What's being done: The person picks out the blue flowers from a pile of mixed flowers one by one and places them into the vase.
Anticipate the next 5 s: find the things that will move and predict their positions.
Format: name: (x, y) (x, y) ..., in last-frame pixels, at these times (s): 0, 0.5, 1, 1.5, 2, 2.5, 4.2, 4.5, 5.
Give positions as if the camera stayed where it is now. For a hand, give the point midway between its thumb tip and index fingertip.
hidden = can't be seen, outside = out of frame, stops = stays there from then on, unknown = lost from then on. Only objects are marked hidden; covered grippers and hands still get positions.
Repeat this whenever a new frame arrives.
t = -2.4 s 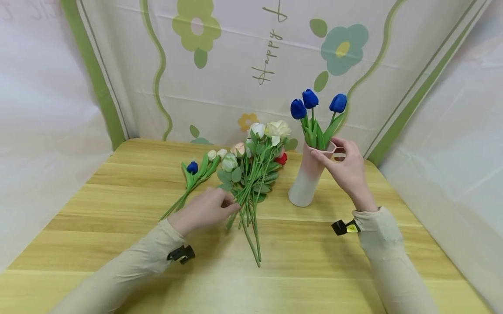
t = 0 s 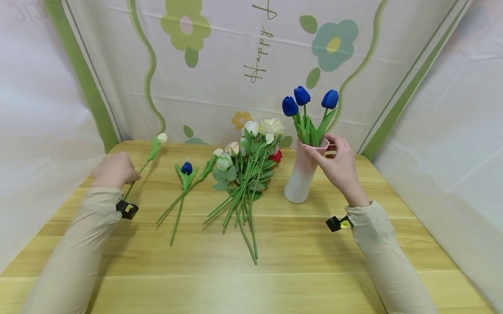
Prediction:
cream tulip: (193, 185) (193, 185) (193, 185) (193, 185) (192, 186) (180, 176) (137, 180) stops

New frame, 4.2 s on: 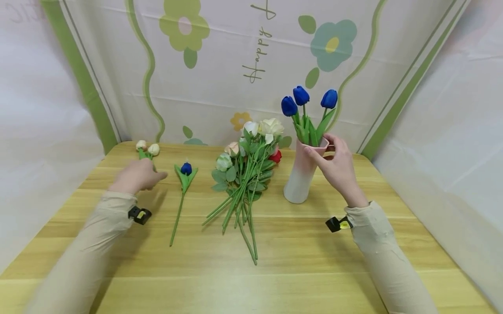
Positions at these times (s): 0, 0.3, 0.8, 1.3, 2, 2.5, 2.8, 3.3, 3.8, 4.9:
blue tulip: (183, 196) (183, 196) (185, 196) (186, 192) (196, 175) (205, 172) (208, 170) (218, 176) (231, 179) (237, 180)
left hand: (158, 181) (176, 189) (180, 203) (179, 198) (193, 182) (205, 178) (210, 174) (221, 181) (234, 183) (242, 188)
right hand: (316, 142) (316, 142) (316, 142) (316, 142) (320, 139) (323, 137) (317, 146) (287, 163) (249, 186) (238, 195)

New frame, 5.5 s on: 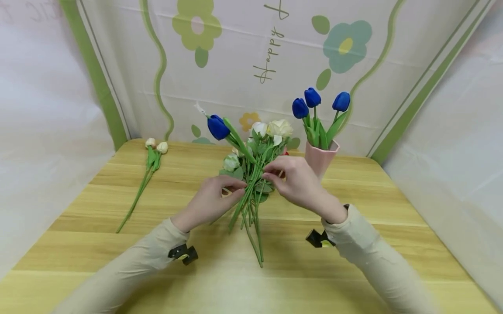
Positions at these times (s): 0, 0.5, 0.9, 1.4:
blue tulip: (261, 169) (269, 153) (275, 144) (288, 136)
left hand: (246, 190) (245, 195) (245, 205) (244, 208)
right hand: (263, 176) (275, 159) (284, 147) (293, 140)

